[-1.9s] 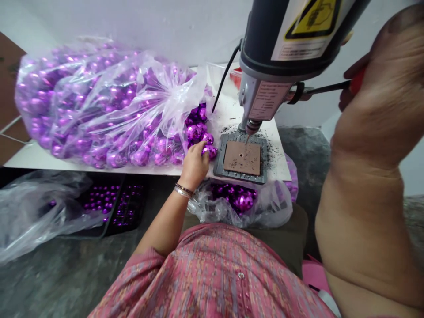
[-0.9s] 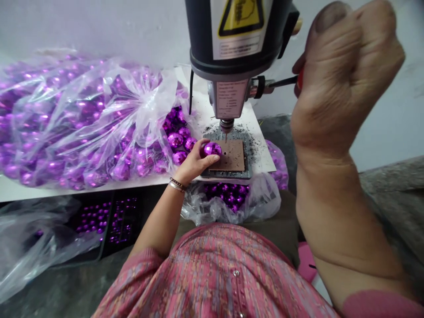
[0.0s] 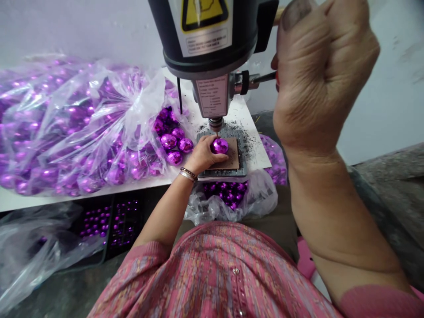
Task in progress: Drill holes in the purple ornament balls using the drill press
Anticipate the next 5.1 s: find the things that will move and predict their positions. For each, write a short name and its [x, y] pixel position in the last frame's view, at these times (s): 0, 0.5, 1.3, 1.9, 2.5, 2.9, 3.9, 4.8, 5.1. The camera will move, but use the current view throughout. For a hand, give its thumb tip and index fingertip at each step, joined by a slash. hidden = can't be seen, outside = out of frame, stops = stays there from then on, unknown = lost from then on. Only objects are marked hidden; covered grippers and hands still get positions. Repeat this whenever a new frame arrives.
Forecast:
drill press lever with red knob: [271, 77] [259, 90] [258, 102] [271, 77] [268, 80] [268, 81] [266, 84] [257, 95] [258, 101]
purple ornament ball: [220, 147] [221, 147] [220, 147] [220, 162] hidden hidden hidden hidden hidden
purple ornament ball: [169, 141] [169, 141] [169, 141] [169, 141] [172, 142] [170, 138] [216, 145] [220, 147] [220, 148]
left hand: [225, 156]/[220, 137] [226, 156]/[220, 141] [227, 156]/[221, 141] [227, 175]/[220, 145] [174, 137]/[173, 139] [171, 139]/[172, 129] [221, 151]/[217, 137] [226, 155]/[221, 142] [226, 155]/[221, 141]
right hand: outside/[306, 47] [283, 67]/[271, 104] [266, 117]/[259, 125] outside/[285, 80] outside/[290, 79] outside/[290, 78] [293, 29]/[281, 83] [274, 99]/[267, 117] [272, 108]/[264, 121]

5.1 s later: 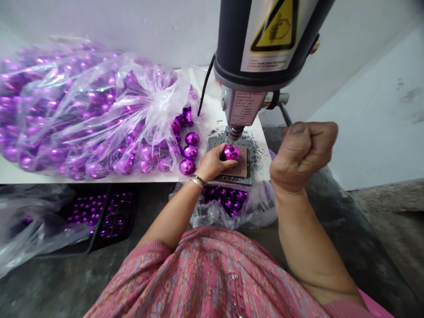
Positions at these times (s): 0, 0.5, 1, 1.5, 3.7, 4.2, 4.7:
drill press lever with red knob: [287, 117] [300, 105] [303, 104] [303, 105] hidden hidden [295, 113]
purple ornament ball: [231, 155] [229, 155] [229, 176] hidden hidden hidden hidden
purple ornament ball: [187, 167] [187, 167] [187, 167] [187, 167] [164, 203] [151, 207] hidden
left hand: [235, 162]/[231, 148] [234, 164]/[230, 149] [232, 188]/[232, 161] [195, 166]/[197, 156] [178, 207]/[181, 179] [164, 203]/[158, 197] [105, 190]/[100, 186]
right hand: [303, 126]/[287, 136] [345, 71]/[309, 113] [372, 52]/[325, 102] [347, 60]/[325, 104] unknown

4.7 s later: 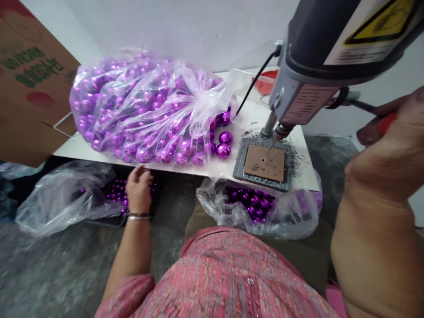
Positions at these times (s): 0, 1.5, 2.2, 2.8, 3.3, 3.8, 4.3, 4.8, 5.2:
drill press lever with red knob: [373, 110] [385, 102] [386, 101] [367, 108] [359, 114] [377, 105] [392, 95] [389, 97] [387, 97]
purple ornament ball: [223, 150] [258, 151] [265, 153] [266, 154] [266, 154] [267, 155] [264, 181] hidden hidden
purple ornament ball: [226, 138] [226, 138] [226, 138] [226, 138] [226, 138] [226, 138] [226, 138] [228, 140] [248, 149]
left hand: [148, 172]/[144, 168] [262, 156]/[256, 145] [268, 164]/[267, 145] [269, 164]/[268, 149] [269, 164]/[267, 149] [270, 165]/[268, 150] [248, 157]/[247, 141] [235, 141]/[229, 135] [254, 152]/[251, 145]
right hand: outside/[389, 119] outside/[392, 116] outside/[382, 115] [399, 106]/[376, 126] [382, 124]/[354, 135] outside/[386, 122] outside/[422, 95] outside/[406, 94] outside/[405, 100]

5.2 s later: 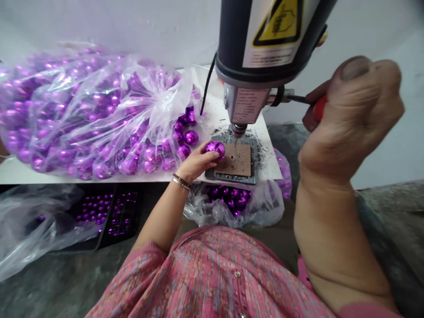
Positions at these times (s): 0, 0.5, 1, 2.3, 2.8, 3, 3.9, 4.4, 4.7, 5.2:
drill press lever with red knob: [306, 99] [307, 101] [304, 102] [291, 119] [312, 95] [310, 96] [305, 101] stops
purple ornament ball: [215, 150] [226, 150] [233, 151] [235, 153] [229, 185] hidden hidden hidden hidden hidden
purple ornament ball: [191, 138] [191, 138] [191, 138] [191, 138] [191, 138] [191, 138] [207, 158] [217, 154] [223, 151] [227, 150]
left hand: [220, 153]/[219, 145] [234, 158]/[229, 148] [237, 162]/[234, 143] [240, 162]/[235, 146] [234, 200]/[229, 165] [213, 168]/[208, 153] [202, 151]/[204, 143] [225, 159]/[219, 146] [231, 153]/[227, 149] [233, 157]/[228, 145]
right hand: [363, 57]/[320, 101] [358, 58]/[323, 100] [355, 72]/[324, 107] [312, 127]/[293, 132] [380, 33]/[335, 85] [394, 30]/[341, 90] [370, 60]/[321, 104] [355, 60]/[330, 105] [351, 62]/[328, 101] [347, 63]/[325, 104]

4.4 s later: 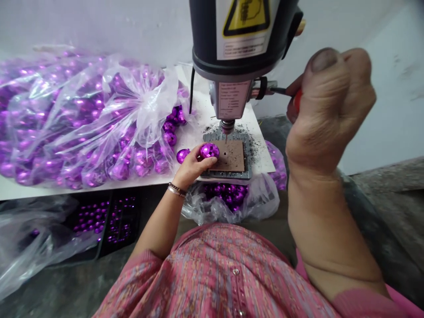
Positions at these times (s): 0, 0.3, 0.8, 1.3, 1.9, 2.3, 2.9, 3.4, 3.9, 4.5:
drill press lever with red knob: [286, 91] [287, 91] [287, 91] [285, 93] [276, 100] [276, 106] [276, 107] [287, 93] [283, 97] [283, 96]
purple ornament ball: [209, 152] [215, 149] [219, 147] [226, 148] [226, 149] [227, 150] [226, 149] [223, 193] hidden hidden
purple ornament ball: [183, 156] [183, 156] [183, 156] [183, 156] [183, 156] [183, 156] [183, 156] [183, 156] [184, 157] [200, 157]
left hand: [217, 157]/[211, 144] [223, 151]/[219, 147] [226, 154]/[220, 143] [232, 158]/[229, 145] [232, 157]/[228, 146] [232, 157]/[227, 144] [233, 156]/[227, 145] [223, 206]/[228, 181] [185, 154]/[182, 145] [202, 157]/[201, 147]
right hand: [328, 47]/[309, 95] [324, 50]/[306, 91] [320, 52]/[304, 94] [321, 58]/[303, 97] [297, 98]/[292, 116] [287, 115]/[281, 125] [303, 103]/[284, 119] [347, 44]/[312, 89] [342, 45]/[307, 93] [328, 65]/[301, 101]

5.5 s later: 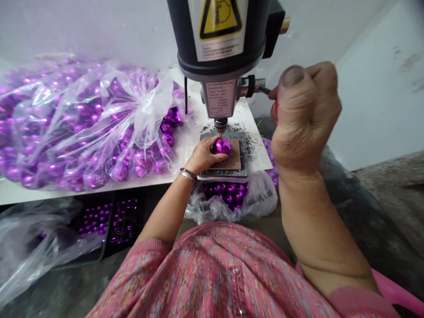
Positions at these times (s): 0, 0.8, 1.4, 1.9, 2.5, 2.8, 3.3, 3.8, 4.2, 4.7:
drill press lever with red knob: [268, 92] [265, 101] [262, 114] [274, 81] [270, 87] [270, 88] [268, 90] stops
purple ornament ball: [222, 148] [222, 147] [223, 148] [220, 164] hidden hidden hidden hidden hidden hidden
purple ornament ball: hidden hidden hidden hidden hidden [173, 137] [194, 145] [207, 145] [217, 146] [223, 148]
left hand: [225, 156]/[222, 138] [226, 156]/[223, 141] [227, 156]/[222, 139] [224, 174]/[221, 155] [175, 147]/[181, 137] [177, 144]/[174, 134] [191, 137]/[196, 140] unknown
right hand: [295, 64]/[278, 97] [276, 110]/[273, 118] [270, 125]/[262, 125] outside/[290, 63] [328, 27]/[293, 81] [320, 38]/[290, 83] [310, 47]/[286, 88] [308, 48]/[294, 89] [304, 54]/[287, 94] [300, 61]/[284, 97]

